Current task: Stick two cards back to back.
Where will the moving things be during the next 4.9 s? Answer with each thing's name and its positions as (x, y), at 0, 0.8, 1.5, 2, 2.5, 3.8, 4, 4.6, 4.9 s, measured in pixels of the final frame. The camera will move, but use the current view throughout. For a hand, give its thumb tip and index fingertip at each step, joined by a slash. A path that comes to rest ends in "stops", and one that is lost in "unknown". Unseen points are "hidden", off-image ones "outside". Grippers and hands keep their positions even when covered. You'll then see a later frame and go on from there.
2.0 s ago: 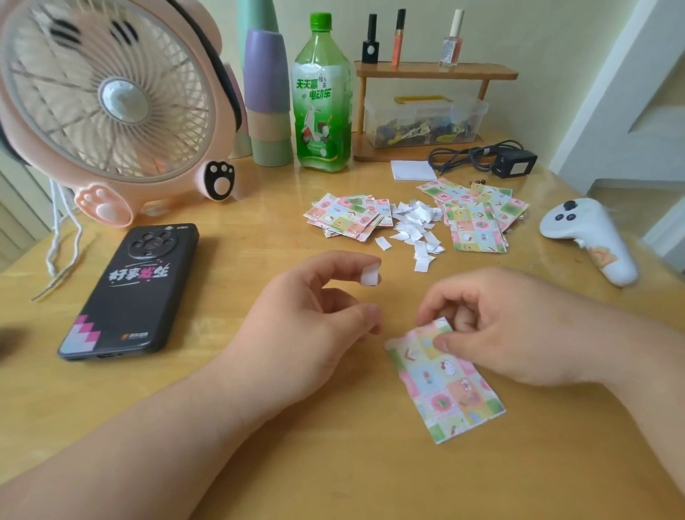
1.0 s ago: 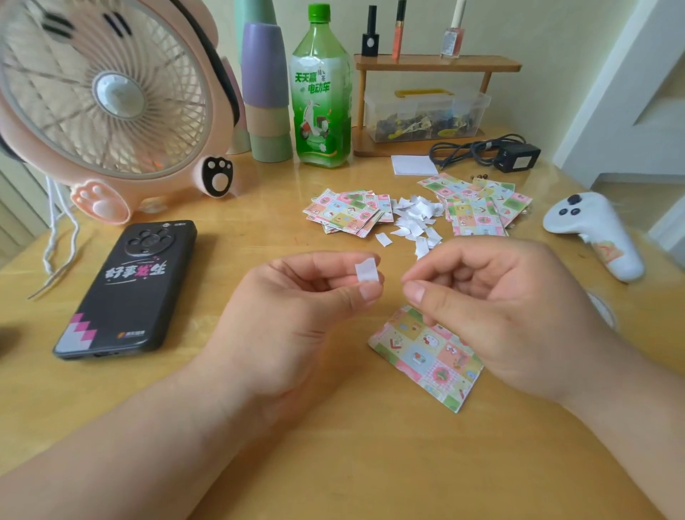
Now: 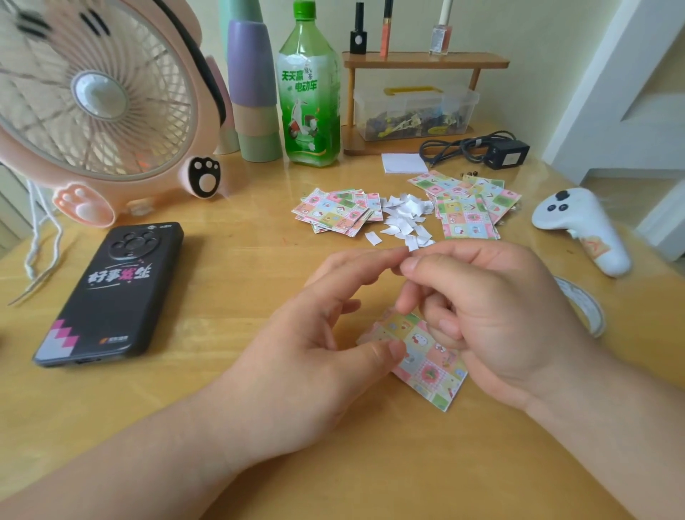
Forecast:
colorful patterned card: (418, 357) (418, 357) (418, 357) (412, 356) (420, 337) (405, 280) (414, 279) (429, 277) (419, 285)
small white piece of tape: (408, 257) (400, 272) (423, 245) hidden hidden hidden hidden hidden hidden
left hand: (403, 346)/(413, 251) (404, 349)/(410, 265) (362, 306)/(372, 273) (361, 304)/(365, 266) (377, 330)/(365, 265) (358, 299)/(340, 243) (365, 300)/(340, 239) (372, 317)/(356, 233) (368, 326)/(375, 246)
right hand: (404, 267)/(405, 293) (412, 276)/(414, 290) (435, 245)/(428, 247) (404, 362)/(399, 295) (410, 341)/(409, 325) (395, 268)/(389, 264) (380, 287)/(370, 277) (406, 279)/(404, 273) (405, 283)/(418, 298)

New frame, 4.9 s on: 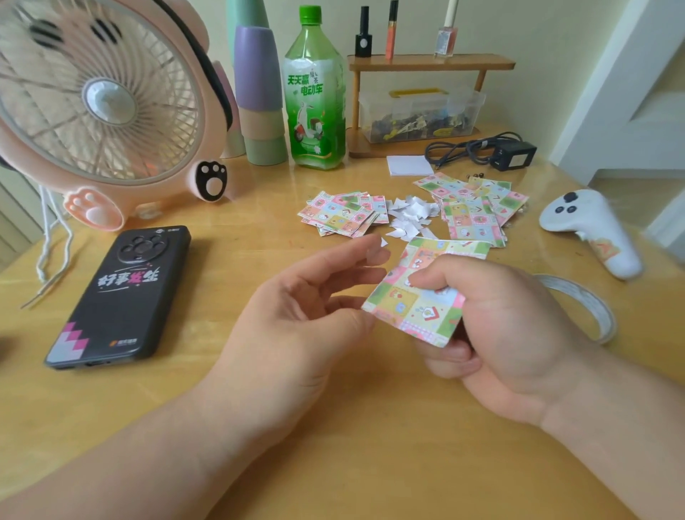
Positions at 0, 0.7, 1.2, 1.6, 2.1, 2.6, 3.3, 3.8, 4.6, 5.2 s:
colorful patterned card: (426, 289) (428, 289) (426, 291) (422, 292) (421, 289) (416, 292) (431, 259) (447, 257) (448, 262) (434, 276)
left hand: (375, 330)/(381, 250) (378, 316)/(392, 260) (383, 310)/(402, 264) (390, 307)/(407, 276) (400, 310)/(411, 288) (403, 306)/(415, 298) (382, 291)/(420, 276) (424, 327)/(441, 275) (438, 364)/(449, 287) (434, 330)/(453, 275)
right hand: (412, 287)/(425, 302) (411, 286)/(426, 315) (412, 286)/(398, 288) (409, 286)/(401, 292) (410, 297)/(421, 320) (415, 300)/(430, 328) (425, 276)/(425, 281) (434, 282)/(402, 260) (432, 274)/(451, 283) (412, 301)/(419, 312)

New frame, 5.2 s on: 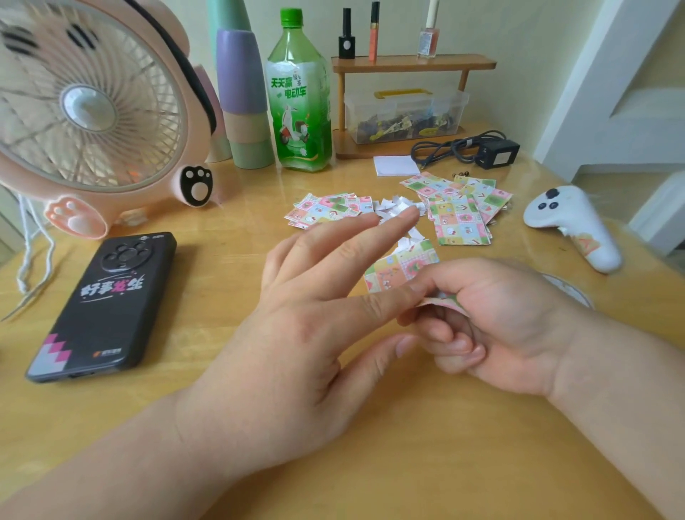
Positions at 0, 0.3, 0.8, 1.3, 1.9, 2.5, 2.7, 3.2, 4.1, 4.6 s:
colorful patterned card: (412, 277) (408, 299) (403, 295) (375, 313) (375, 335) (438, 270) (438, 318) (389, 377) (386, 384) (386, 384)
white double-sided tape roll: (565, 292) (565, 292) (565, 292) (565, 292) (565, 292) (565, 292) (565, 292) (565, 292) (514, 317) (355, 290)
right hand: (397, 301)/(404, 312) (393, 315)/(423, 330) (381, 311)/(392, 329) (388, 345)/(377, 341) (386, 310)/(383, 276) (451, 237)/(439, 238) (436, 282)/(425, 281) (395, 345)/(369, 297) (483, 321)/(440, 255) (400, 330)/(374, 212)

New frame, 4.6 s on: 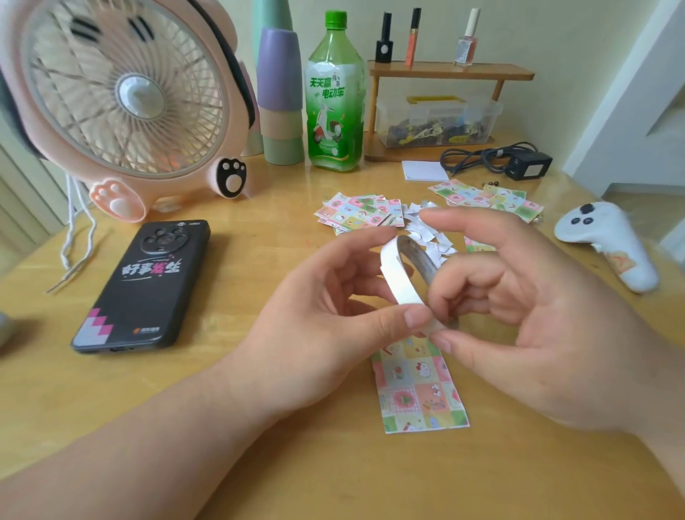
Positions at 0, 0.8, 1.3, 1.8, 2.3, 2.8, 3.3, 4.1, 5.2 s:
white double-sided tape roll: (417, 285) (468, 303) (462, 294) (455, 312) (440, 332) (426, 339) (406, 336) (378, 331) hidden
small white piece of tape: hidden hidden hidden (416, 242) (400, 249) (395, 252) (389, 253) hidden (403, 276)
left hand: (422, 318)/(399, 240) (404, 305)/(397, 276) (408, 305)/(418, 262) (425, 290)/(427, 238) (408, 262)/(417, 257) (413, 271)/(411, 264) (398, 267)/(397, 266) (366, 254)/(367, 253) (410, 328)/(413, 276)
right hand: (437, 332)/(423, 213) (421, 351)/(400, 227) (425, 289)/(422, 255) (430, 253)/(427, 279) (397, 274)/(402, 300) (396, 272)/(394, 299) (397, 288)/(403, 304) (357, 335)/(363, 357) (399, 302)/(411, 310)

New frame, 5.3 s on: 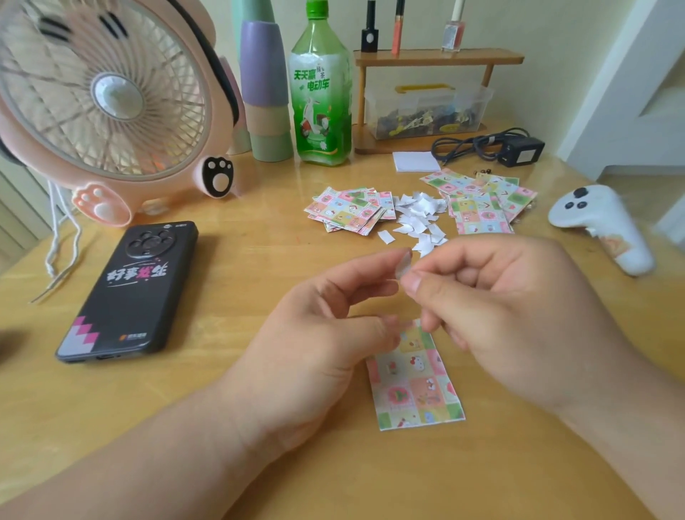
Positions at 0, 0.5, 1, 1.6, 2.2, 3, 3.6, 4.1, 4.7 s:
colorful patterned card: (413, 377) (413, 377) (413, 377) (413, 377) (413, 377) (413, 377) (413, 377) (413, 375) (425, 328)
small white piece of tape: (404, 265) (426, 256) (426, 257) (415, 272) (394, 288) (394, 291) (439, 242) hidden hidden
left hand: (395, 342)/(413, 268) (396, 358)/(438, 261) (399, 357)/(439, 254) (400, 344)/(423, 267) (394, 305)/(378, 259) (405, 299)/(377, 254) (376, 294)/(379, 262) (369, 301)/(376, 264) (386, 306)/(373, 259)
right hand: (404, 278)/(409, 297) (419, 266)/(424, 287) (422, 265)/(424, 284) (420, 279)/(430, 294) (398, 300)/(409, 302) (399, 295)/(408, 302) (447, 250)/(434, 235) (391, 366)/(396, 316) (395, 285)/(399, 289)

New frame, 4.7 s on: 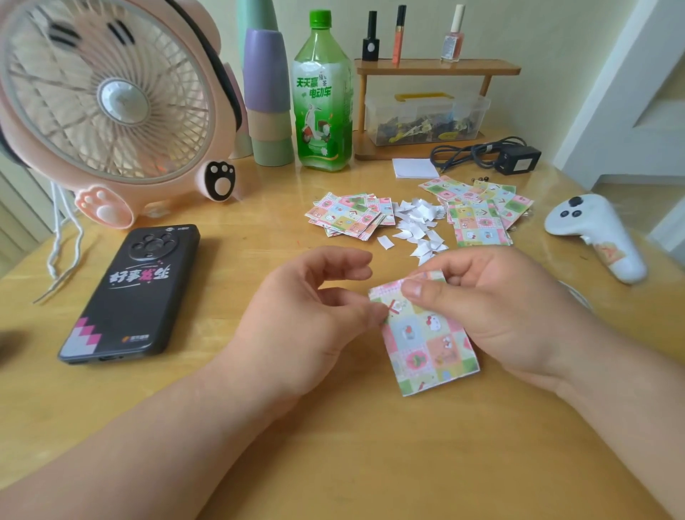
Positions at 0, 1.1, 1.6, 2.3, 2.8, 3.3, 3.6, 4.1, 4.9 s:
colorful patterned card: (424, 332) (409, 294) (432, 320) (446, 318) (454, 323) (453, 326) (464, 316) (430, 274) (421, 267)
left hand: (386, 311)/(374, 265) (377, 296)/(352, 250) (393, 302)/(371, 255) (386, 316)/(397, 261) (405, 309)/(412, 272) (396, 309)/(416, 283) (412, 305)/(429, 291) (416, 289)/(393, 305) (398, 299)/(395, 259)
right hand: (395, 290)/(399, 294) (397, 284)/(392, 299) (395, 318)/(397, 323) (422, 307)/(399, 301) (419, 309)/(384, 307) (420, 314)/(394, 308) (437, 304)/(438, 326) (458, 213)/(438, 324) (398, 292)/(382, 280)

